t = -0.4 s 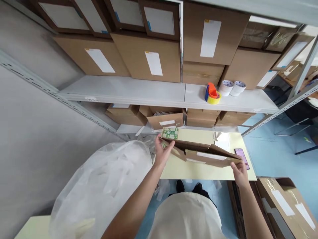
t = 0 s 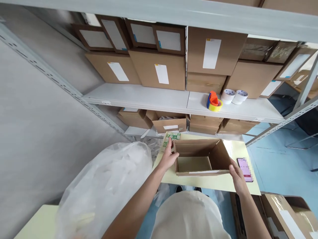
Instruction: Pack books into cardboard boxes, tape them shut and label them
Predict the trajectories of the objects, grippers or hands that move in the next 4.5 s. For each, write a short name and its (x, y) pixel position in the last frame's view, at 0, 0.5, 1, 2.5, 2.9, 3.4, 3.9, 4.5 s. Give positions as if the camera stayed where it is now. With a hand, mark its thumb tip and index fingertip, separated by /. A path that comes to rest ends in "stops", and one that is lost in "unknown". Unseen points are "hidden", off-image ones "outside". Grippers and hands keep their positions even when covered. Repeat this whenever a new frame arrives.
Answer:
brown cardboard box with white labels: (203, 158) (204, 158) (197, 154) (199, 155) (197, 167) (198, 164) (194, 163) (192, 164)
left hand: (178, 153)/(171, 136) (174, 182)/(179, 151) (183, 171)/(186, 155) (184, 158)/(182, 144) (183, 167)/(182, 153) (188, 166)/(183, 153) (183, 166)/(177, 154) (181, 164)/(176, 153)
right hand: (229, 164)/(226, 155) (223, 179)/(222, 158) (217, 166)/(212, 155) (213, 161)/(214, 151) (212, 172)/(213, 162) (214, 169)/(214, 160) (210, 167)/(210, 160) (209, 166)/(209, 161)

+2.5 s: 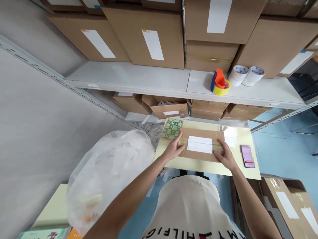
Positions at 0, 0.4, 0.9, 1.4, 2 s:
brown cardboard box with white labels: (200, 145) (198, 156) (199, 153) (195, 152) (194, 153)
left hand: (184, 148)/(183, 133) (184, 156)/(183, 141) (189, 155)/(184, 142) (184, 154)/(178, 142) (182, 153)/(176, 141)
right hand: (215, 152)/(217, 141) (214, 162)/(215, 151) (216, 158)/(216, 149) (212, 156)/(212, 149) (211, 155)/(211, 150)

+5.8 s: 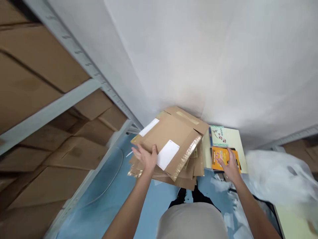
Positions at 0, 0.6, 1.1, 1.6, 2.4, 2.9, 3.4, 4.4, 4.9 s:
brown cardboard box with white labels: (170, 141) (165, 119) stops
left hand: (155, 145)/(138, 143) (246, 167)/(237, 146) outside outside outside outside outside (295, 187)/(293, 180) (298, 186)/(299, 190)
right hand: (219, 157)/(226, 147) (295, 238)/(309, 233) outside unknown

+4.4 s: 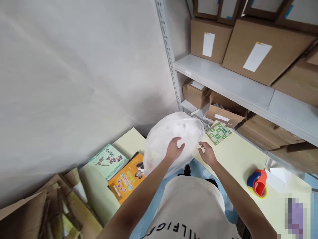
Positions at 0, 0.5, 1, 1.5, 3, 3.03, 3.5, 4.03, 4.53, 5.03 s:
green checkered book: (218, 133) (218, 133) (218, 133) (218, 133) (218, 133) (218, 133) (218, 132) (233, 143) (234, 173) (235, 174)
white foam wrapping sheet: hidden (180, 135) (193, 133) (240, 150) (218, 158) stops
left hand: (183, 144)/(182, 138) (180, 145)/(184, 146) (178, 139)/(181, 136) (202, 130)/(205, 129) (209, 147)/(210, 143) (211, 144)/(212, 141) (211, 133)/(210, 131) (224, 148)/(224, 144) (225, 179)/(227, 169) (224, 177)/(226, 165)
right hand: (199, 149)/(197, 144) (187, 140)/(181, 136) (210, 134)/(211, 134) (290, 146)/(293, 150) (227, 165)/(228, 160) (226, 161)/(226, 156) (220, 136)/(220, 135) (237, 153)/(241, 149) (237, 184)/(237, 179) (237, 182)/(240, 178)

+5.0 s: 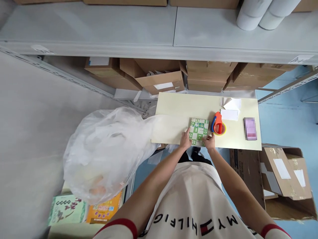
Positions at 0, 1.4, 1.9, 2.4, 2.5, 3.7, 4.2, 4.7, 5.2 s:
green checkered book: (199, 131) (185, 121) (190, 125) (181, 122) (179, 123) (171, 124) (168, 114) (165, 104) (166, 104)
white foam wrapping sheet: (175, 130) (176, 122) (180, 123) (178, 123) (177, 123) (172, 124) (168, 114) (165, 104) (166, 104)
left hand: (191, 141)/(190, 129) (182, 128)/(182, 126) (187, 127)/(189, 128) (177, 123)/(181, 126) (174, 123)/(177, 126) unknown
right hand: (202, 137)/(205, 131) (181, 136)/(184, 129) (197, 130)/(199, 130) (176, 129)/(183, 124) (176, 130)/(182, 125) (174, 131)/(181, 126) (171, 124)/(174, 120) (171, 118)/(173, 115) (187, 142)/(188, 139)

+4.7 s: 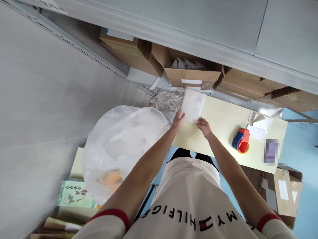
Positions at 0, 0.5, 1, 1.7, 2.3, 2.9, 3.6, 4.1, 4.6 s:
brown cardboard box with white labels: hidden hidden outside outside outside outside (131, 224) (200, 164) (209, 131)
left hand: (184, 113)/(182, 111) (197, 150)/(193, 151) (180, 187)/(178, 183) outside unknown
right hand: (197, 125)/(197, 119) (213, 158)/(212, 153) (195, 176)/(193, 166) outside outside outside outside (248, 183)/(243, 169) unknown

